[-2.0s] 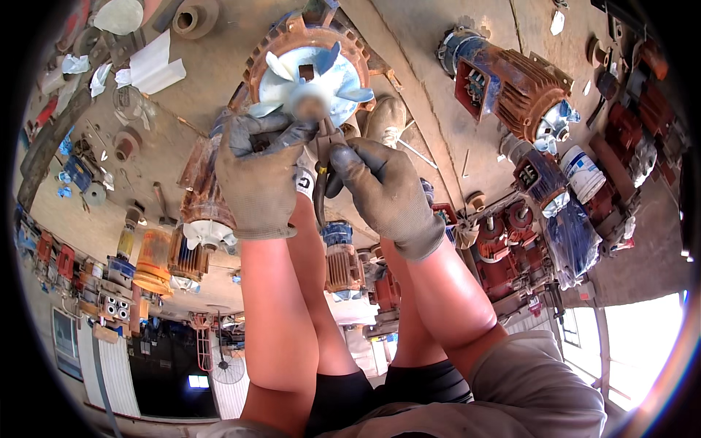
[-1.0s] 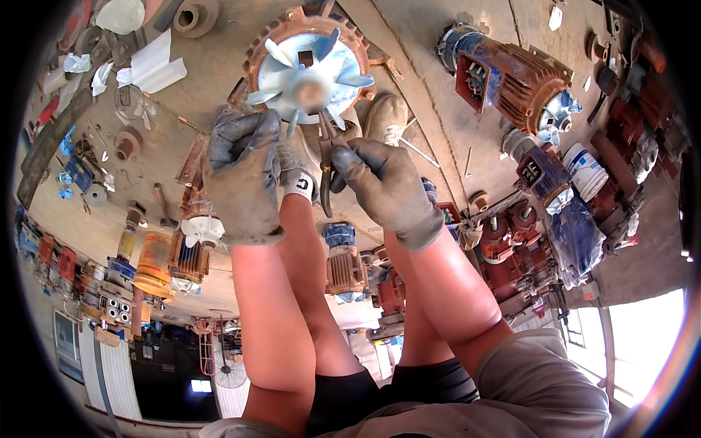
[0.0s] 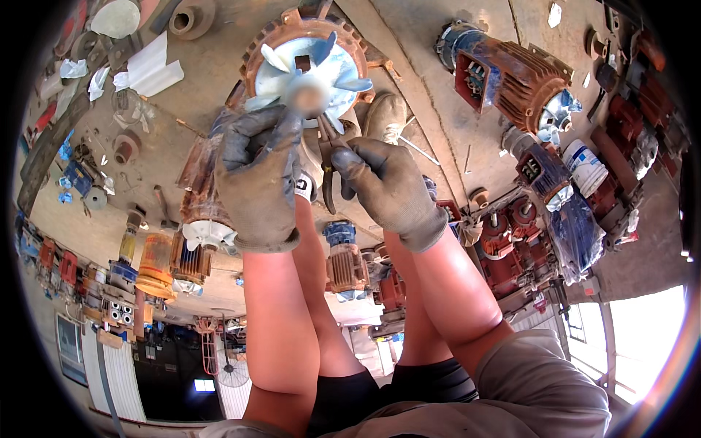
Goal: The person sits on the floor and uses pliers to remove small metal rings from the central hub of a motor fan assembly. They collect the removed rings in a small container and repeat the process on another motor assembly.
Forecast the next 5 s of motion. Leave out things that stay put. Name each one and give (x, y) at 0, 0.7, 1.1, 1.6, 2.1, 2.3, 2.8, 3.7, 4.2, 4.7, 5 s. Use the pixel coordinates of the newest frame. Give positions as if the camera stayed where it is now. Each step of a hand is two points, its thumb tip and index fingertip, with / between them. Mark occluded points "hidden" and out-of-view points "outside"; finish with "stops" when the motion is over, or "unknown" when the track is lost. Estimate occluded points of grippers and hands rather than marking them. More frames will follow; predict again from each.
dark circlip pliers: (328, 151) (407, 170) (509, 288) (570, 328) (567, 382) (572, 397) (577, 390) (567, 353) (561, 370) (548, 391) (570, 366)
small bunch of rusty retaining rings: hidden (301, 179) (452, 260) (551, 366) (566, 401) (567, 409) (579, 404) (569, 367) (566, 362) (565, 376) (561, 381)
left hand: (287, 124)/(274, 115) (233, 152)/(298, 135) (417, 271)/(467, 169) (551, 388)/(595, 306) (583, 412)/(591, 372) (578, 419)/(586, 387) (590, 411)/(590, 385) (574, 374)/(580, 354) (581, 365)/(581, 344) (588, 370)/(591, 347) (586, 374)/(586, 347)
right hand: (338, 158)/(342, 172) (384, 202)/(387, 184) (491, 315)/(473, 284) (558, 346)/(555, 318) (563, 396)/(565, 380) (569, 405)/(574, 394) (585, 392)/(582, 381) (575, 351)/(572, 343) (556, 375)/(567, 367) (542, 392)/(559, 386) (561, 372)/(581, 357)

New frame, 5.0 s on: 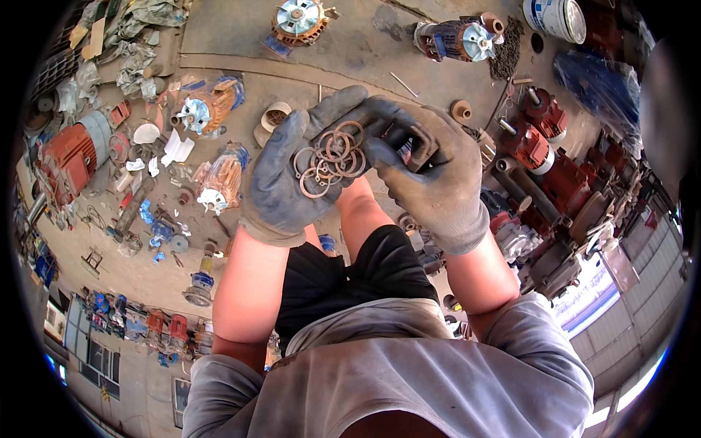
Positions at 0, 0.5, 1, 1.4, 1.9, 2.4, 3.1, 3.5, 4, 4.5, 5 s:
dark circlip pliers: (422, 148) (435, 149) (442, 148) (454, 153) (451, 160) (426, 145) (298, 62) (285, 47) (298, 16) (306, 16) (292, 18)
small bunch of rusty retaining rings: (330, 159) (341, 165) (348, 158) (356, 158) (367, 157) (369, 141) hidden hidden hidden hidden hidden
single metal retaining ring: hidden hidden hidden hidden (404, 142) (384, 136) (302, 84) (291, 66) (301, 18) (306, 19) hidden
left hand: (286, 109)/(360, 93) (307, 115)/(374, 113) (310, 119)/(366, 119) unknown
right hand: (378, 158)/(385, 111) (396, 152)/(391, 142) (417, 134)/(406, 132) (429, 136)/(417, 132) (423, 143)/(412, 139) (403, 146)/(391, 147) (310, 82)/(309, 86) (302, 66)/(292, 68) (304, 16)/(310, 25) (306, 18)/(316, 27) (291, 28)/(297, 33)

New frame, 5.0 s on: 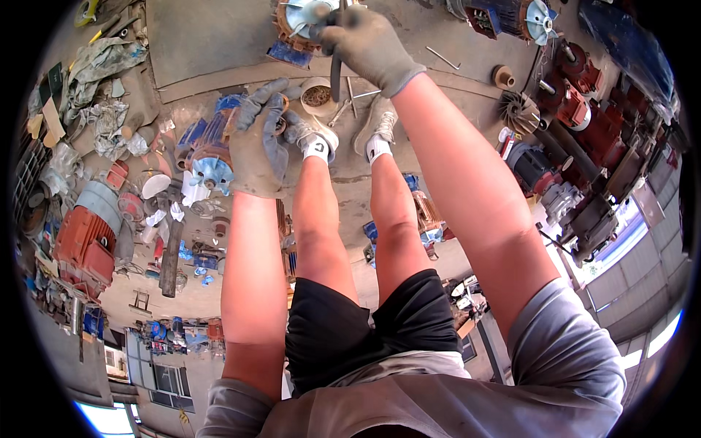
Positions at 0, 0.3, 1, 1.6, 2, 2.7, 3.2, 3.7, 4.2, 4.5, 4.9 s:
dark circlip pliers: (338, 38) (344, 139) (384, 78) (367, 56) stops
small bunch of rusty retaining rings: hidden (308, 137) hidden hidden hidden (338, 182) (338, 178) (318, 169) (329, 169) (333, 169) (335, 166)
left hand: (280, 101)/(282, 86) (306, 124)/(316, 118) (346, 155)/(363, 176) (317, 165)/(335, 172) (309, 167)/(324, 167) (314, 161)/(330, 173) (316, 161)/(330, 163) (297, 167)/(310, 153) (303, 162)/(328, 154) stops
right hand: (319, 40)/(327, 42) (330, 141)/(338, 138) (374, 67)/(375, 69) (317, 103)/(315, 95) (317, 102)/(312, 103) (321, 101)/(316, 96) (331, 113)/(325, 97) (347, 144)/(337, 133) (354, 182)/(343, 167) (351, 181)/(346, 156) (351, 177)/(347, 149)

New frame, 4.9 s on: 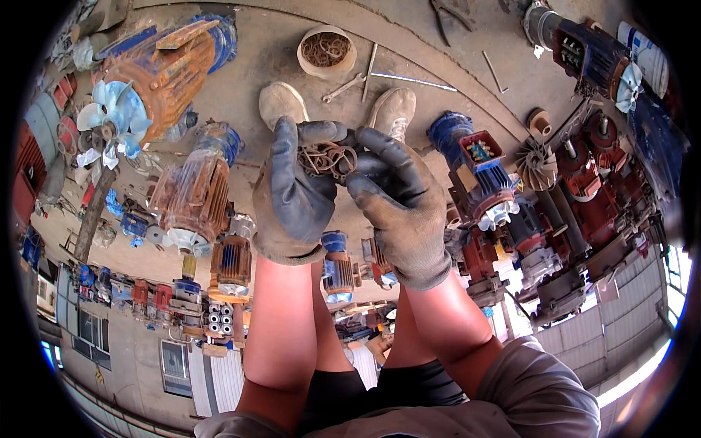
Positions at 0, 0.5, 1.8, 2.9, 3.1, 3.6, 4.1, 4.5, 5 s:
small bunch of rusty retaining rings: (328, 160) (335, 154) (275, 202) (264, 182) (265, 181) (261, 176) stops
left hand: (271, 136)/(320, 131) (274, 129)/(323, 123) (251, 130)/(263, 192) (234, 137)/(250, 166) (236, 135)/(248, 167) (232, 127)/(246, 157) (227, 124)/(245, 155) (226, 128)/(243, 160) (230, 128)/(249, 158)
right hand: (354, 191)/(363, 135) (377, 176)/(379, 132) (357, 117)/(355, 102) (316, 61)/(316, 47) (315, 60)/(318, 48) (313, 62)/(312, 55) (322, 65)/(323, 60) (311, 65)/(313, 55) (322, 64)/(327, 62)

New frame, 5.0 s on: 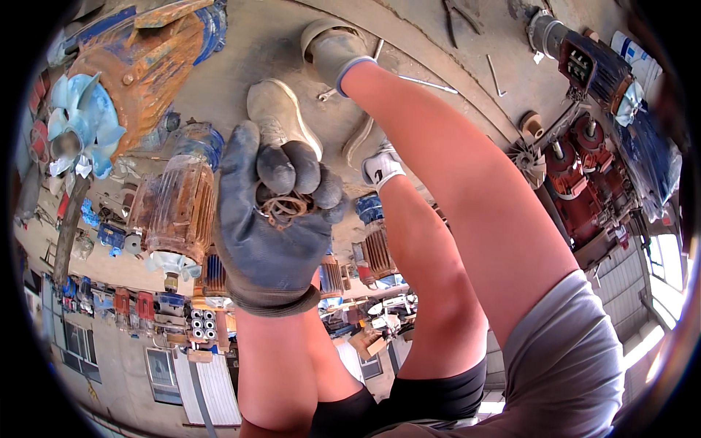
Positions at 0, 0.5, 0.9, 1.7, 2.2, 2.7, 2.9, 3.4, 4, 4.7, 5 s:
small bunch of rusty retaining rings: (283, 208) (293, 207) (297, 206) (302, 206) (300, 206) (280, 193) (279, 183) (309, 106) hidden hidden hidden
large tangle of rusty retaining rings: hidden hidden hidden hidden (329, 57) (338, 90) (349, 94) (372, 147) (350, 146) (383, 226) (382, 267)
left hand: (234, 139)/(268, 185) (238, 143)/(284, 185) (242, 143)/(287, 182) (247, 142)/(294, 181) (246, 143)/(292, 185) (231, 144)/(261, 171) (230, 141)/(261, 155) (291, 83)/(310, 81) (323, 73)/(358, 82) (310, 138)/(383, 149) (281, 222)/(345, 183)
right hand: (321, 58)/(325, 56) (324, 61)/(317, 49) (321, 84)/(317, 54) (319, 77)/(312, 44) (319, 73)/(329, 48) (331, 112)/(342, 98) (341, 118)/(354, 102) (367, 176)/(379, 156) (349, 207)/(357, 182) (380, 275)/(415, 184) (461, 335)/(486, 260)

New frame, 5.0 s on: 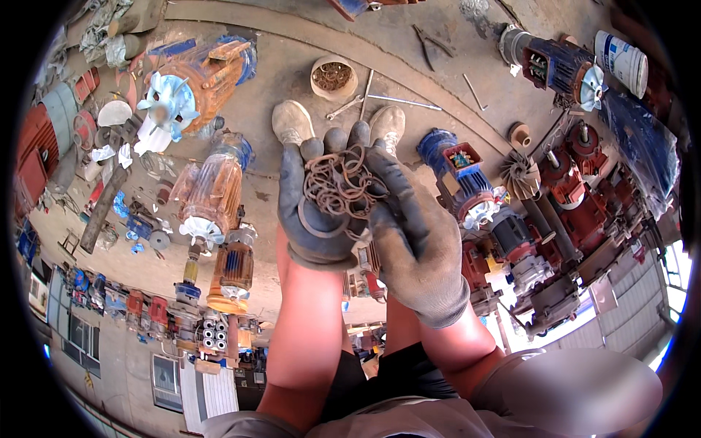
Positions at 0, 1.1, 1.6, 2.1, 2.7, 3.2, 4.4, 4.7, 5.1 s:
large tangle of rusty retaining rings: (337, 186) (349, 164) (338, 157) (354, 153) (350, 152) (348, 151) (368, 149) (372, 145) (370, 140)
left hand: (285, 156)/(315, 134) (313, 139)/(340, 127) (303, 130)/(328, 117) (315, 129)/(359, 109) (324, 126)/(365, 114) (320, 124)/(354, 120) (350, 128)/(371, 122) (351, 118)/(383, 124) (385, 159)/(387, 127)
right hand: (382, 222)/(379, 160) (409, 192)/(395, 162) (365, 192)/(383, 155) (365, 180)/(380, 146) (361, 177)/(368, 157) (375, 164)/(380, 140) (391, 146)/(397, 122) (394, 145)/(401, 125) (398, 145)/(407, 117)

